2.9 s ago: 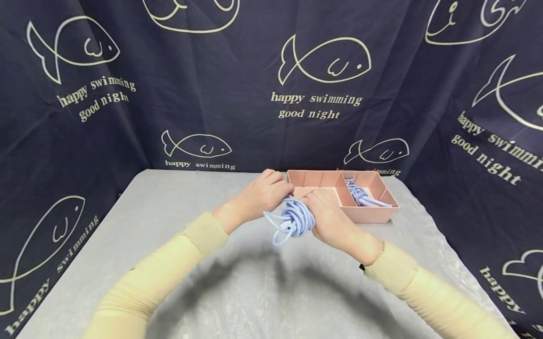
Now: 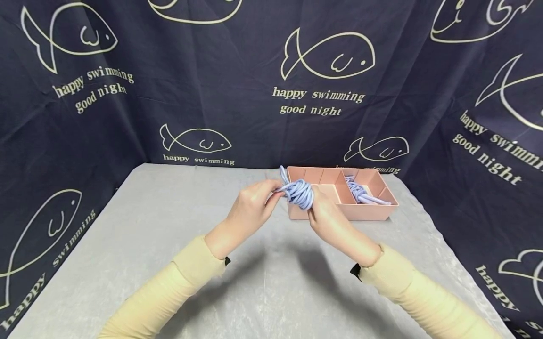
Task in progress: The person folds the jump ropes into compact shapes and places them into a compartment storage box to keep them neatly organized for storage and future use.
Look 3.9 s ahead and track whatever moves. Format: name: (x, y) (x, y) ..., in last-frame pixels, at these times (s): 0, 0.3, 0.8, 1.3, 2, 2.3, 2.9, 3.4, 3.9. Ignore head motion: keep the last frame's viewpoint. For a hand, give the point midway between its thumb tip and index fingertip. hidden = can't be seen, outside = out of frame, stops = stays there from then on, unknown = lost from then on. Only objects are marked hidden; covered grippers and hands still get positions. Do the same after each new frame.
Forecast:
coiled light blue jump rope: (300, 194) (299, 196) (299, 197) (306, 200) (300, 218) (301, 215) (301, 214) (315, 189) (325, 175)
left hand: (287, 190) (283, 193) (285, 192) (291, 208) (284, 226) (285, 226) (280, 224) (266, 198) (242, 192)
right hand: (308, 196) (308, 199) (309, 201) (313, 203) (313, 220) (314, 221) (315, 220) (331, 197) (340, 182)

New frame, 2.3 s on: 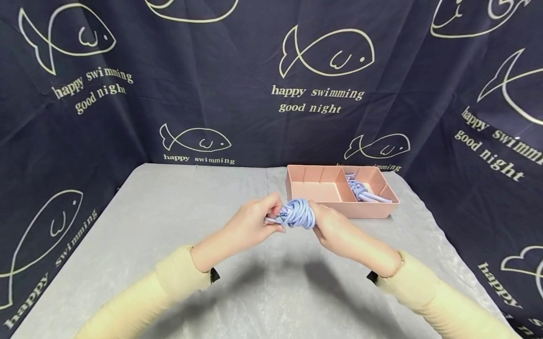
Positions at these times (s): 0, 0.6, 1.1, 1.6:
coiled light blue jump rope: (300, 214) (300, 213) (314, 187) (324, 174)
left hand: (283, 224) (278, 223) (265, 197) (241, 191)
right hand: (313, 219) (315, 219) (331, 196) (339, 181)

